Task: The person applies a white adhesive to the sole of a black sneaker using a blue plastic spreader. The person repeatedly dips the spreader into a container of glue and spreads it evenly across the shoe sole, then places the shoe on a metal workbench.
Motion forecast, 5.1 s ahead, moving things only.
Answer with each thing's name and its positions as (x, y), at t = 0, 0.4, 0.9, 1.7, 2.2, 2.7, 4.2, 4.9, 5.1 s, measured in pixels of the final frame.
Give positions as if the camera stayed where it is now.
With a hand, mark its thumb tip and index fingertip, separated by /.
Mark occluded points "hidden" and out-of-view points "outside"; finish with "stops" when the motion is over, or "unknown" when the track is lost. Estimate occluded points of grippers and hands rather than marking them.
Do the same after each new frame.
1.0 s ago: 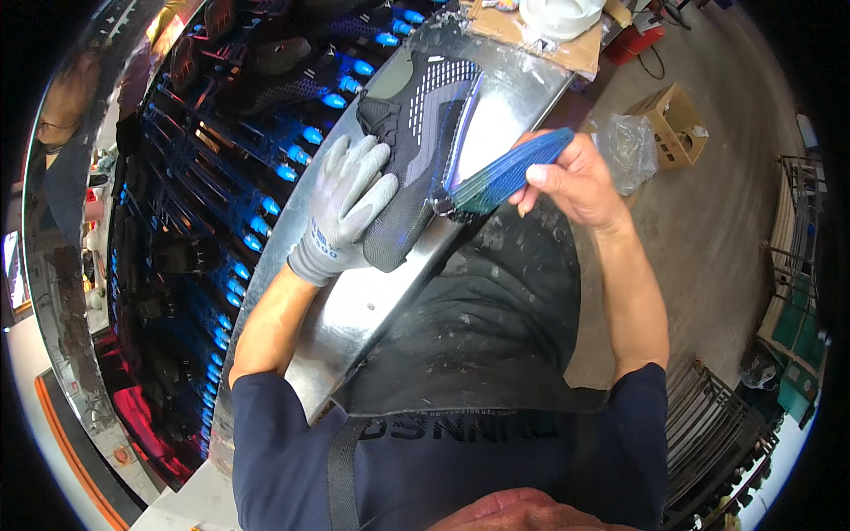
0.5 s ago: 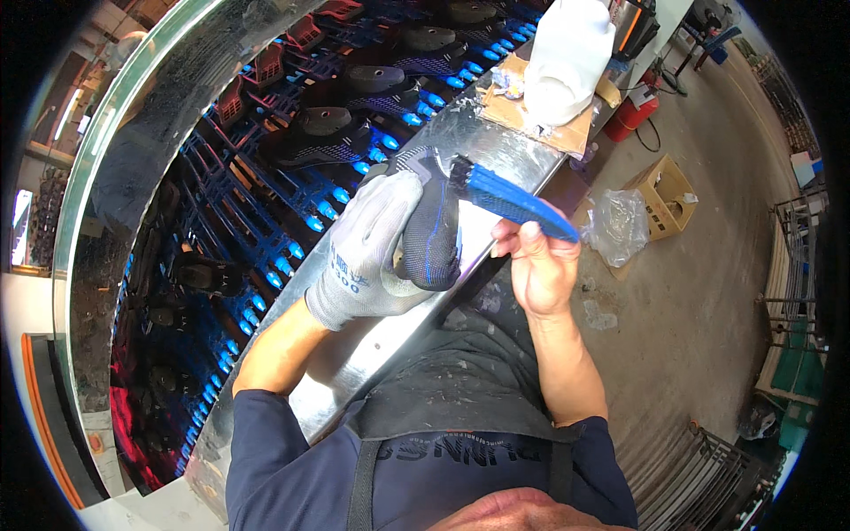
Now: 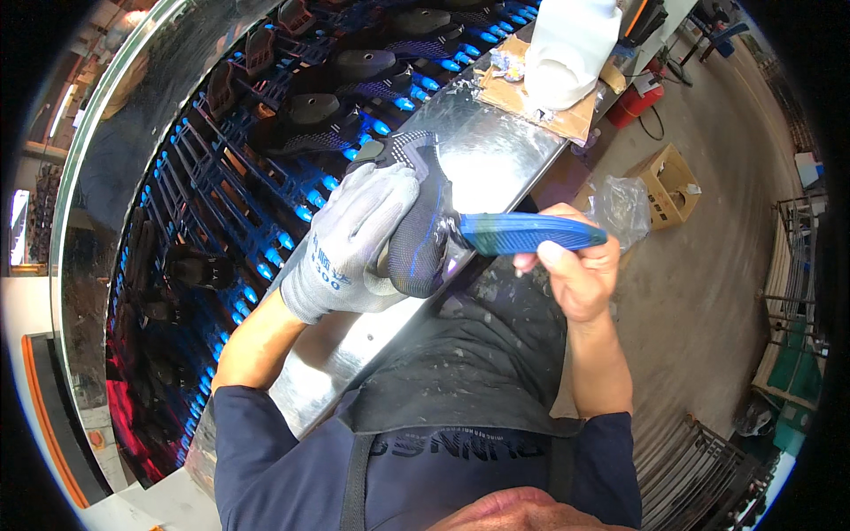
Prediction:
black knit sneaker: (420, 210) (422, 208) (433, 194) (449, 185) (451, 182) (458, 146) (423, 122) (429, 192) (420, 185)
blue plastic spreader brush: (525, 232) (531, 210) (558, 213) (563, 168) (574, 177) (583, 181) (611, 98) (579, 71) (592, 76)
left hand: (411, 263)/(417, 184) (412, 263)/(424, 183) (425, 249)/(438, 159) (435, 225)/(459, 135) (440, 222)/(462, 127) (441, 191)/(474, 93) (425, 183)/(415, 111) (383, 214)/(400, 172) (376, 204)/(397, 169)
right hand: (545, 237)/(532, 222) (553, 219)/(537, 210) (576, 237)/(566, 215) (590, 172)/(569, 169) (596, 191)/(585, 176) (589, 199)/(596, 162) (618, 97)/(613, 98) (578, 70)/(585, 76) (600, 71)/(598, 79)

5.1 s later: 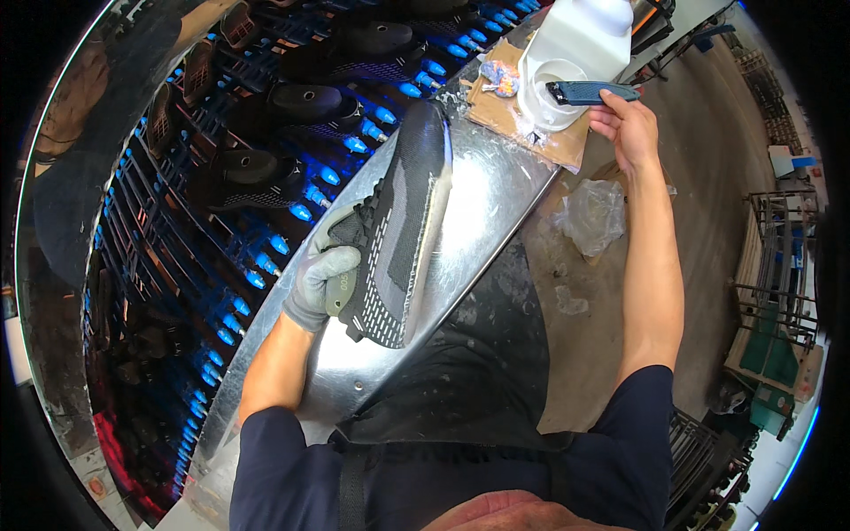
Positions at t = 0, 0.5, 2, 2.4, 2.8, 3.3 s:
black knit sneaker: (398, 226) (409, 237) (412, 233) (419, 233) stops
blue plastic spreader brush: (591, 93) (579, 147) (524, 251) (547, 230) (508, 278) (474, 332)
left hand: (352, 255)/(370, 204) (352, 273)/(381, 211) (364, 254)/(390, 198) (374, 254)/(411, 203) (371, 247)/(399, 195) (376, 247)/(400, 195)
right hand: (601, 90)/(597, 97) (597, 154)/(581, 149) (542, 258)/(538, 235) (550, 246)/(555, 227) (518, 290)/(521, 267) (508, 335)/(492, 311)

